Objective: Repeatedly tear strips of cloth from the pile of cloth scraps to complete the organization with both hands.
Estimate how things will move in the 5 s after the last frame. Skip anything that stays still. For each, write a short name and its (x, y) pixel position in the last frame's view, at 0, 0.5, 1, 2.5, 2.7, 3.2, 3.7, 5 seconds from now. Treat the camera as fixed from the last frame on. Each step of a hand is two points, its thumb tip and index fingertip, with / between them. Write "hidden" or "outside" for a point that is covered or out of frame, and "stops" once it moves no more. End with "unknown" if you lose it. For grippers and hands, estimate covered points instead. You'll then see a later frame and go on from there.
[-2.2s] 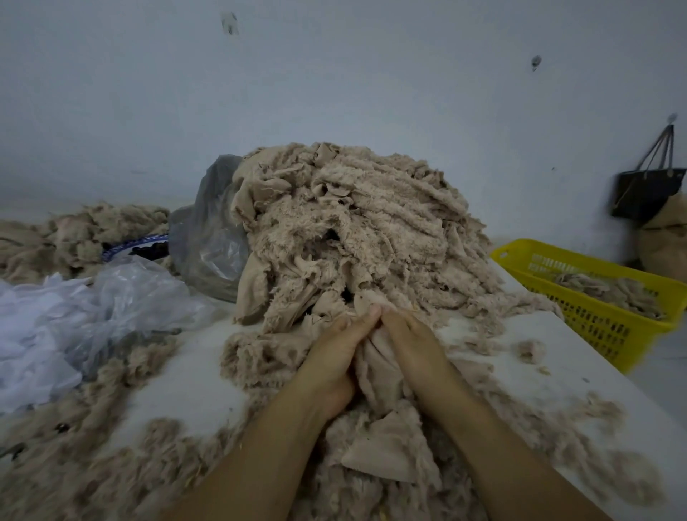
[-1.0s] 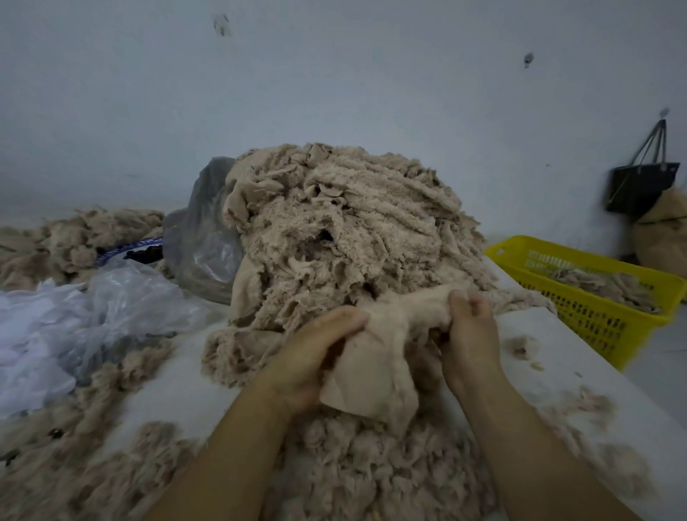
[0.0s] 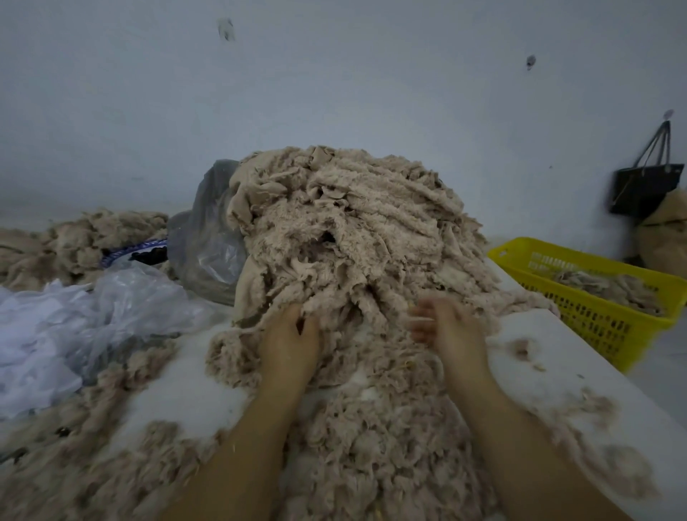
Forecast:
long beige fleece strip: (331, 349) (389, 328) (381, 316) (358, 337) (383, 349) (350, 319) (382, 327) (324, 339)
left hand: (308, 314)/(306, 334) (407, 354)/(414, 348) (317, 314)/(312, 340) (306, 306)/(325, 313) (254, 312)/(270, 307) (342, 298)/(355, 292) (395, 326)/(393, 339) (286, 287)/(316, 283)
right hand: (434, 298)/(417, 302) (406, 314)/(399, 325) (454, 298)/(440, 305) (417, 292)/(394, 296) (456, 285)/(428, 282) (354, 359)/(344, 367) (408, 290)/(391, 305) (377, 306)/(397, 338)

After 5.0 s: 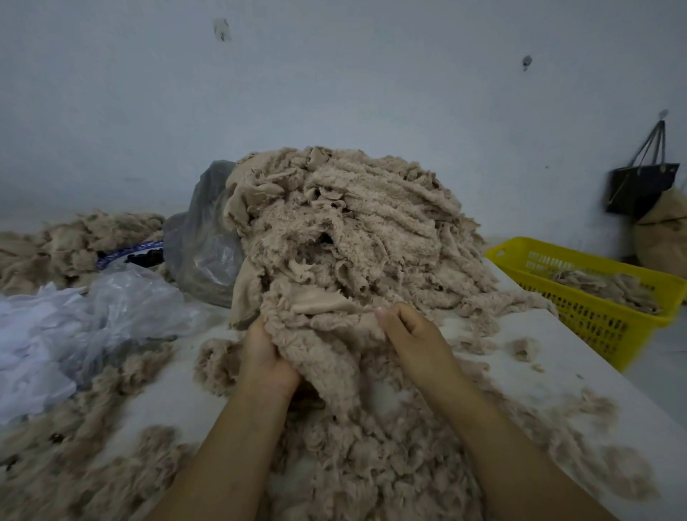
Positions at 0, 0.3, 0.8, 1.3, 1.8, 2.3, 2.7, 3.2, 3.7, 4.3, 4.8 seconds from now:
long beige fleece strip: (320, 338) (346, 327) (324, 320) (314, 328) (296, 331) (330, 343) (331, 341) (304, 334) (366, 316) (347, 333) (371, 326)
left hand: (283, 288)/(313, 283) (328, 288)/(350, 282) (288, 291)/(310, 275) (294, 290)/(326, 286) (271, 289)/(298, 281) (333, 305)/(360, 316) (329, 300)/(355, 305) (279, 305)/(298, 305) (352, 291)/(367, 290) (330, 315)/(324, 328) (344, 327)/(331, 350)
right hand: (375, 306)/(394, 338) (330, 341)/(341, 321) (353, 318)/(365, 355) (354, 319)/(358, 354) (418, 314)/(436, 327) (344, 328)/(348, 336) (346, 332)/(367, 359) (421, 290)/(426, 323) (338, 343)/(346, 352) (375, 315)/(371, 306) (410, 304)/(405, 290)

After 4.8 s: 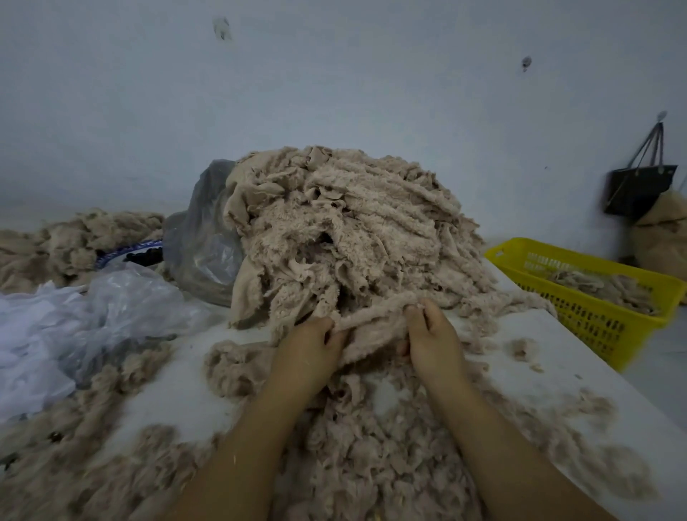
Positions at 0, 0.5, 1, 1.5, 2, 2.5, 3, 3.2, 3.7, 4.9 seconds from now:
long beige fleece strip: (370, 325) (398, 305) (359, 318) (337, 300) (316, 327) (332, 320) (360, 338) (348, 337) (349, 342) (300, 298)
left hand: (344, 327)/(331, 349) (390, 318)/(384, 319) (331, 300)/(343, 317) (302, 285)/(321, 272) (268, 282)/(256, 290) (274, 285)/(281, 275) (341, 294)/(343, 315) (317, 284)/(338, 299) (238, 282)/(247, 284) (309, 284)/(312, 294)
right hand: (409, 304)/(404, 290) (407, 296)/(394, 313) (417, 285)/(411, 325) (333, 346)/(342, 360) (434, 307)/(442, 326) (404, 314)/(414, 291) (404, 319)/(394, 332) (401, 317)/(397, 337) (449, 312)/(446, 315) (378, 302)/(375, 319)

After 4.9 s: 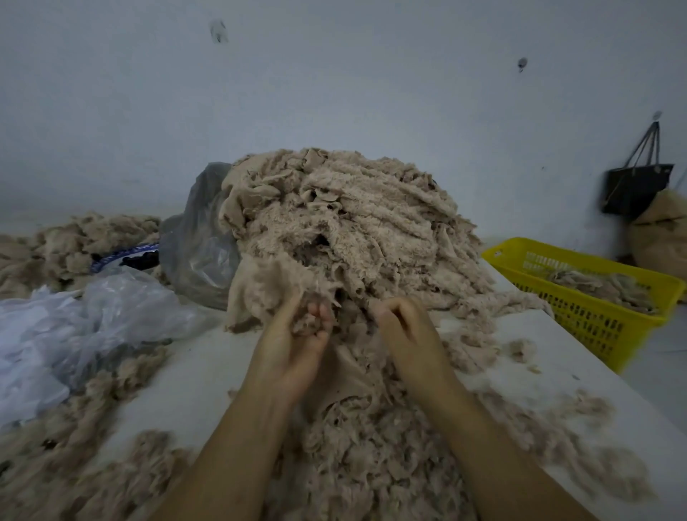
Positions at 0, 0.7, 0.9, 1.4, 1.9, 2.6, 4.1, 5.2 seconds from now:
long beige fleece strip: (295, 301) (337, 311) (295, 301) (375, 295) (350, 340) (391, 339) (353, 316) (308, 310)
left hand: (305, 287)/(308, 297) (320, 299)/(339, 300) (272, 289)/(295, 289) (365, 297)/(371, 298) (340, 312)/(345, 330) (326, 309)/(323, 317) (273, 281)/(275, 281) (304, 286)/(328, 279)
right hand: (374, 305)/(371, 322) (393, 288)/(380, 323) (429, 285)/(425, 308) (388, 311)/(374, 325) (335, 353)/(337, 339) (423, 283)/(398, 304) (413, 295)/(398, 310) (411, 287)/(370, 339)

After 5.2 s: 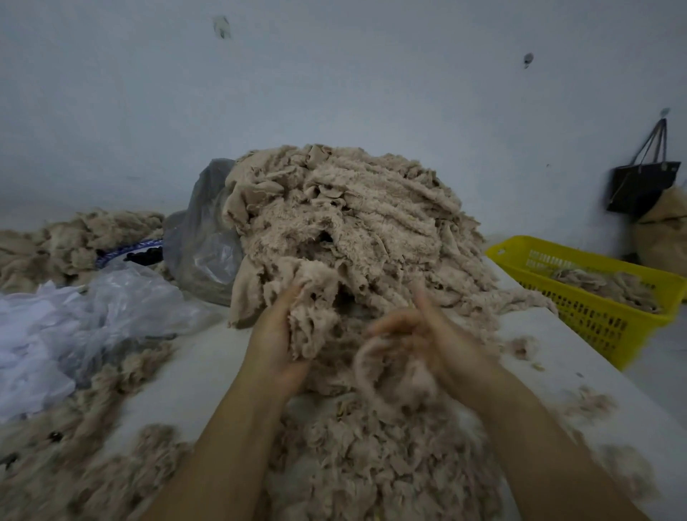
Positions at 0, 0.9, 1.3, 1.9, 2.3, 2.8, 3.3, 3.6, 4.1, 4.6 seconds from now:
long beige fleece strip: (311, 306) (391, 319) (611, 343) hidden hidden hidden hidden hidden hidden hidden
fuzzy beige cloth strip: hidden hidden (370, 347) (362, 322) (355, 324) (393, 322) (329, 295) (330, 319) (320, 323) (335, 302)
left hand: (308, 282)/(331, 275) (370, 294)/(379, 294) (367, 362)/(347, 367) (328, 283)/(348, 297) (238, 300)/(258, 303) (390, 335)/(392, 330) (301, 284)/(314, 279) (297, 280)/(332, 277) (314, 282)/(330, 276) (323, 288)/(318, 283)
right hand: (415, 283)/(374, 335) (356, 340)/(348, 329) (445, 289)/(432, 294) (394, 314)/(393, 322) (458, 289)/(449, 308) (406, 280)/(384, 299) (354, 328)/(355, 343) (386, 296)/(375, 304) (426, 268)/(408, 298) (330, 352)/(339, 335)

